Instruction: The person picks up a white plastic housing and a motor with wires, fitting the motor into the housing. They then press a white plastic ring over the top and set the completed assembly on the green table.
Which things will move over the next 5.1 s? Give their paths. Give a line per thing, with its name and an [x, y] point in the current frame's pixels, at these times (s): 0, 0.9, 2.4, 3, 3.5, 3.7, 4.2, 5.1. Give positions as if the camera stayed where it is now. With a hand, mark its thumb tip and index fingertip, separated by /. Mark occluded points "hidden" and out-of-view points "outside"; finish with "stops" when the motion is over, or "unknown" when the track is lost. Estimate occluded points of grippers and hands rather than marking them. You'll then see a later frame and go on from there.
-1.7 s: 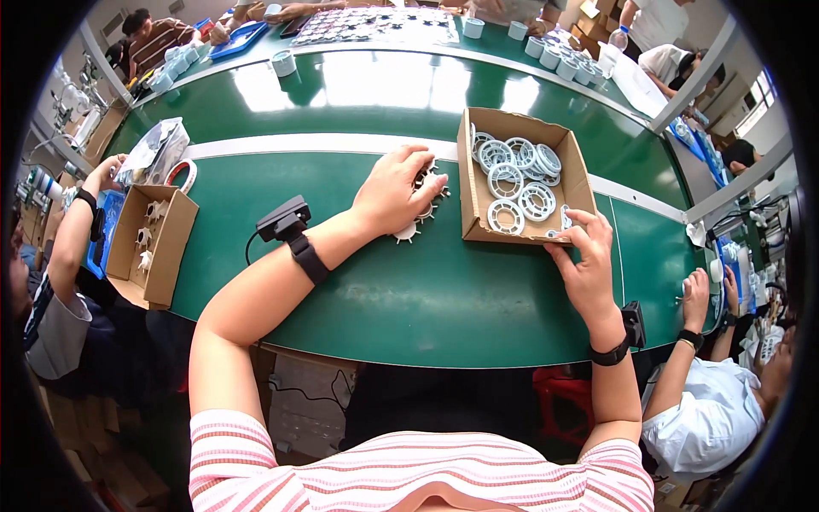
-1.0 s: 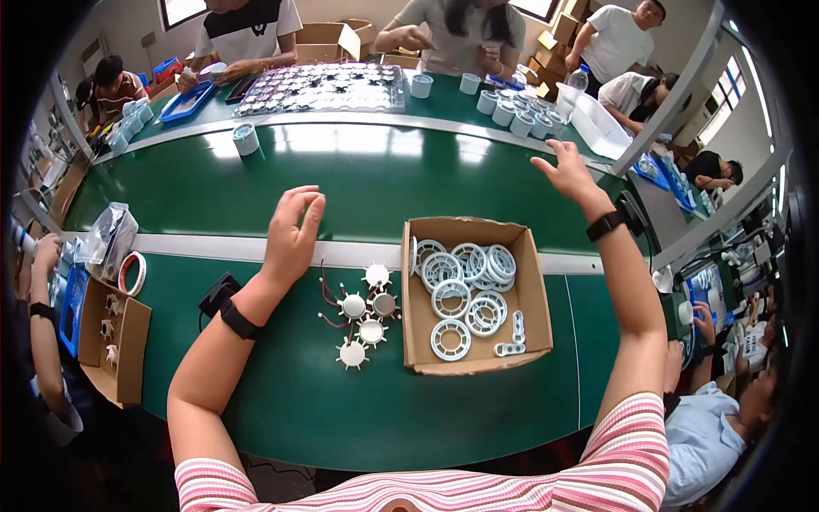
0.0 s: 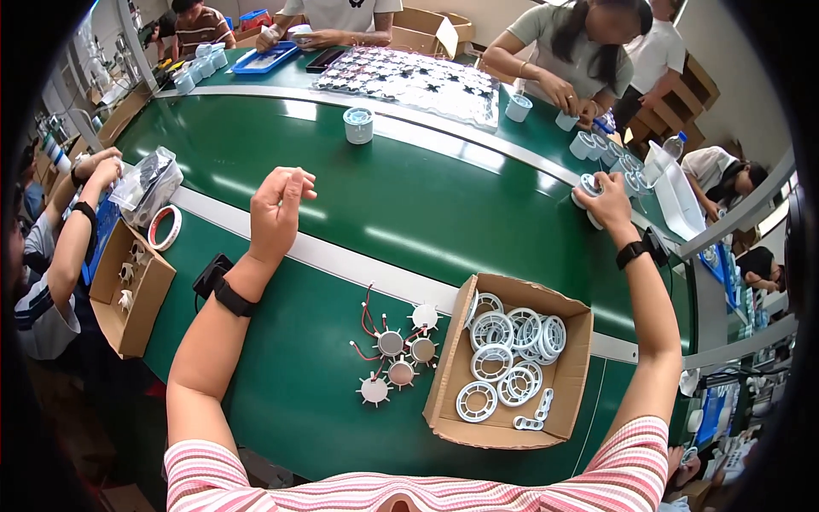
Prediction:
pale blue cylindrical housing with wired motor: [587, 189] [248, 333] stops
pale blue cylindrical housing with wired motor: [598, 215] [282, 369] stops
pale blue cylindrical housing with wired motor: hidden hidden hidden [615, 209] [340, 293] [294, 323] stops
pale blue cylindrical housing with wired motor: hidden hidden hidden hidden [328, 247] [274, 283] [259, 288] [259, 288]
pale blue cylindrical housing: [358, 125] [358, 125] [358, 125] [358, 125] [358, 125] [358, 125] [549, 197] [516, 132]
right hand: [574, 188]/[594, 177] [402, 252]/[399, 205] [596, 153]/[614, 157] [601, 207]/[619, 199] [365, 310]/[332, 272] [319, 342]/[280, 307] [542, 207]/[549, 179] [571, 145]/[594, 134]

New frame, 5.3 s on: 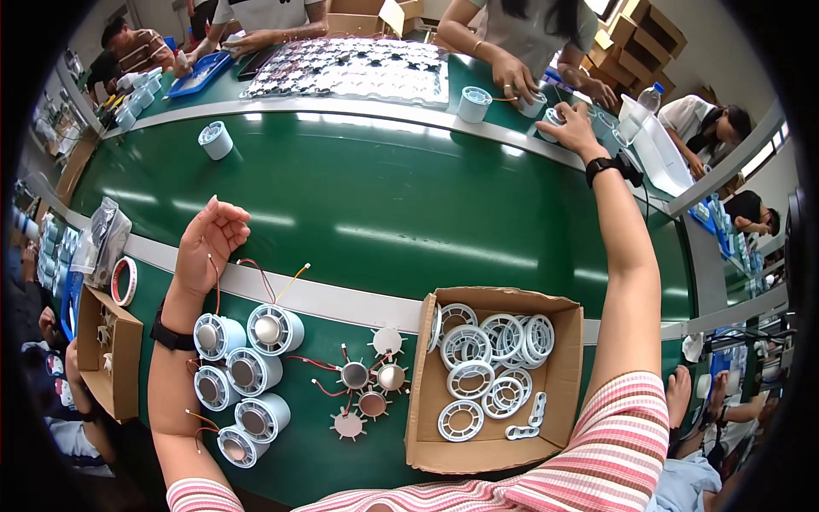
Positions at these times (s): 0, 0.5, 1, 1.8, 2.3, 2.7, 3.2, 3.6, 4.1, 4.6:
pale blue cylindrical housing with wired motor: hidden hidden hidden [573, 424] [306, 428] [280, 421] stops
pale blue cylindrical housing with wired motor: hidden hidden [526, 112] [529, 496] [288, 467] [252, 437] stops
pale blue cylindrical housing with wired motor: hidden hidden hidden hidden hidden [312, 476] [312, 476] [326, 469] [406, 503] [425, 486]
white spoked plastic ring: [470, 380] [470, 380] [470, 380] [470, 380] [470, 380] [470, 380] [470, 380] [505, 378] [462, 473] [463, 493]
left hand: [211, 196]/[235, 213] [213, 198]/[239, 214] [225, 194]/[250, 211] [239, 167]/[256, 176] [207, 170]/[224, 174] [165, 163]/[183, 162] [264, 444]/[278, 416] [306, 454]/[344, 442] [397, 507]/[414, 486] [415, 497]/[442, 462]
right hand: [537, 128]/[554, 105] [519, 104]/[549, 100] [516, 114]/[536, 104] [549, 480]/[563, 447] [308, 478]/[286, 449] [329, 473]/[325, 448] [495, 341]/[504, 330] [519, 362]/[523, 350] [462, 483]/[478, 463] [452, 506]/[487, 484]

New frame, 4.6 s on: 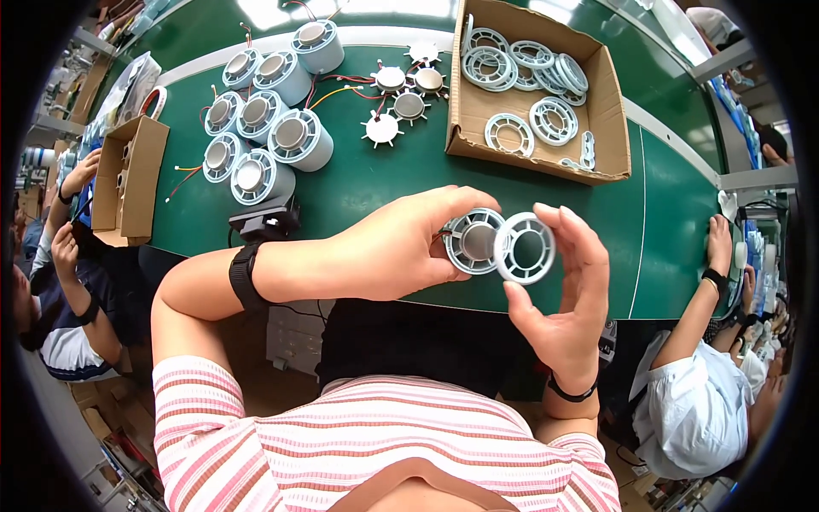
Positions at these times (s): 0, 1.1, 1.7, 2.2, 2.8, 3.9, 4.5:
pale blue cylindrical housing with wired motor: [299, 140] [299, 140] [299, 140] [326, 142] [421, 228] [459, 253] [484, 250]
pale blue cylindrical housing with wired motor: [475, 241] [491, 258] [494, 256] [665, 218] hidden hidden hidden
white spoked plastic ring: [525, 248] [493, 262] [496, 260] [672, 217] hidden hidden hidden
white spoked plastic ring: [508, 136] [508, 136] [508, 136] [508, 136] [553, 123] [537, 232] [485, 247]
left hand: [462, 269]/[494, 207] [476, 286]/[505, 230] [493, 262]/[504, 221] [318, 169]/[341, 116] [398, 263]/[446, 201] [451, 287]/[474, 217] [472, 279]/[501, 215]
right hand: [511, 278]/[556, 207] [494, 297]/[509, 218] [489, 283]/[486, 227] [650, 203]/[664, 171] [544, 120]/[538, 106] [518, 265]/[566, 197] [482, 285]/[509, 200]

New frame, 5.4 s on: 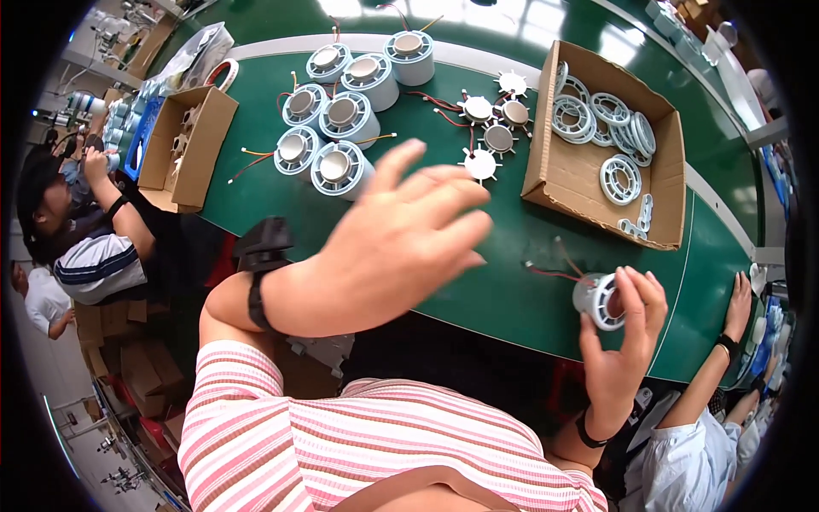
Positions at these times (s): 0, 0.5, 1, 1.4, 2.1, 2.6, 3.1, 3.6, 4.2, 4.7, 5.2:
pale blue cylindrical housing with wired motor: [298, 151] [298, 151] [298, 151] [298, 151] [298, 151] [298, 151] [298, 151] [311, 165] [504, 240] [517, 239] [512, 242]
pale blue cylindrical housing with wired motor: [600, 301] [636, 296] [667, 291] [688, 287] [688, 287] [688, 287] [688, 287] [688, 287] [688, 287] [688, 287] hidden
pale blue cylindrical housing with wired motor: [342, 170] [382, 181] [499, 237] [498, 244] [524, 275] [527, 276] [577, 286] [691, 287] [695, 287] stops
white spoked plastic ring: [610, 302] [645, 298] [677, 293] [699, 289] [699, 289] [699, 289] [699, 289] [699, 289] [699, 289] [699, 289] hidden
white spoked plastic ring: [619, 179] [619, 179] [649, 187] [563, 282] [527, 269] [530, 274] [586, 286] [701, 289] [705, 288] stops
white spoked plastic ring: hidden hidden [622, 174] [622, 174] [622, 174] [622, 174] [622, 174] [622, 174] [622, 173] [595, 277] [575, 285]
left hand: [449, 254]/[481, 213] [352, 199]/[407, 158] [489, 271]/[525, 213] [485, 279]/[525, 219] [500, 301]/[541, 248] [513, 291]/[539, 257] [478, 255]/[492, 209] [302, 196]/[309, 137] [474, 261]/[520, 214] [502, 270]/[534, 215] [495, 279]/[529, 221]
right hand: [598, 315]/[621, 272] [650, 207]/[656, 199] [636, 225]/[647, 213] [554, 315]/[568, 298] [518, 306]/[560, 225] [522, 312]/[548, 242] [580, 308]/[596, 260] [686, 296]/[710, 275] [623, 190]/[632, 189] [619, 285]/[618, 277] [571, 317]/[580, 274]

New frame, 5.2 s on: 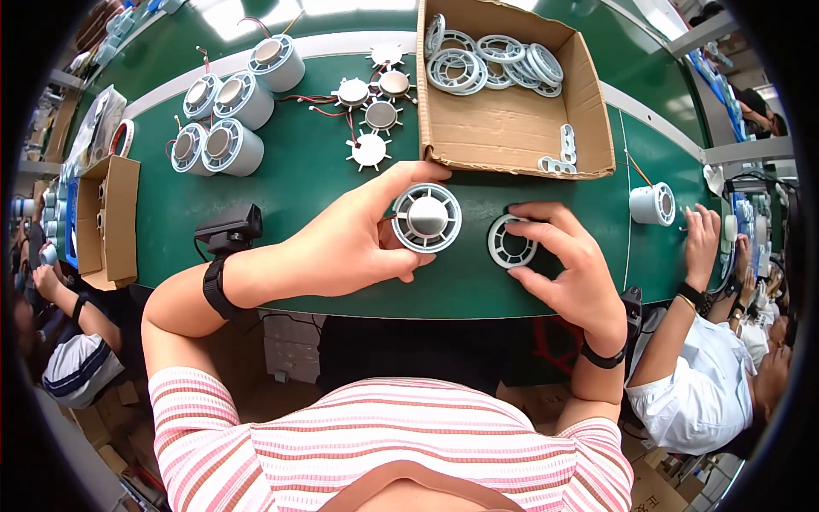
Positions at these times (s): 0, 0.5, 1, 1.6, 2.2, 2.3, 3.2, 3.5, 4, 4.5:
pale blue cylindrical housing with wired motor: [232, 147] [232, 147] [232, 147] [232, 147] [238, 151] [239, 151] [411, 231] [422, 226] [442, 238] [444, 247]
pale blue cylindrical housing with wired motor: [426, 218] [457, 257] [460, 265] [459, 267] [634, 211] stops
white spoked plastic ring: [512, 241] [455, 256] [460, 263] [461, 267] [648, 211] stops
white spoked plastic ring: [453, 70] [453, 70] [453, 70] [453, 70] [453, 70] [453, 70] [494, 239] [494, 239] [433, 238] [440, 246]
left hand: [420, 261]/[440, 190] [435, 287]/[463, 224] [434, 289]/[469, 230] [446, 275]/[470, 238] [224, 165]/[234, 123] [222, 166]/[233, 123] [403, 264]/[415, 202] [422, 261]/[434, 188] [425, 266]/[454, 199] [423, 287]/[460, 217]
right hand: [517, 274]/[511, 229] [455, 286]/[449, 221] [455, 293]/[446, 221] [453, 294]/[446, 230] [638, 212]/[656, 182] [627, 192]/[640, 167] [502, 278]/[500, 253] [497, 274]/[497, 232] [441, 271]/[441, 189] [447, 279]/[455, 207]

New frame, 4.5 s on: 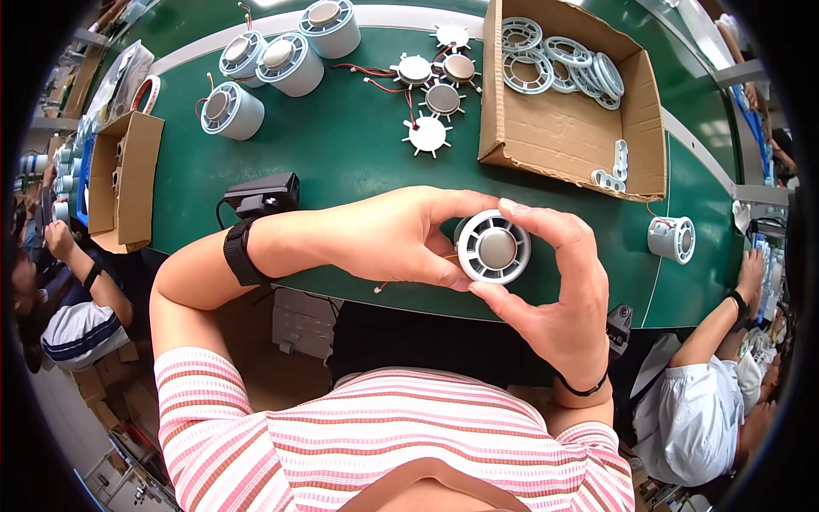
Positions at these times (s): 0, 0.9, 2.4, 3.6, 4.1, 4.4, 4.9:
pale blue cylindrical housing with wired motor: [232, 111] [232, 111] [444, 244] [487, 249] [493, 258] [491, 255] [516, 271]
white spoked plastic ring: [526, 70] [526, 70] [607, 164] [491, 249] [492, 258] [489, 258] [520, 266]
left hand: [466, 286]/[510, 217] [480, 280]/[506, 225] [442, 287]/[455, 210] [475, 278]/[503, 215] [469, 284]/[510, 218] [480, 269]/[500, 221] [455, 233]/[463, 178]
right hand: [490, 280]/[516, 210] [481, 292]/[511, 224] [591, 201]/[616, 180] [484, 285]/[505, 220] [481, 293]/[497, 221] [477, 293]/[494, 222] [506, 283]/[516, 228]

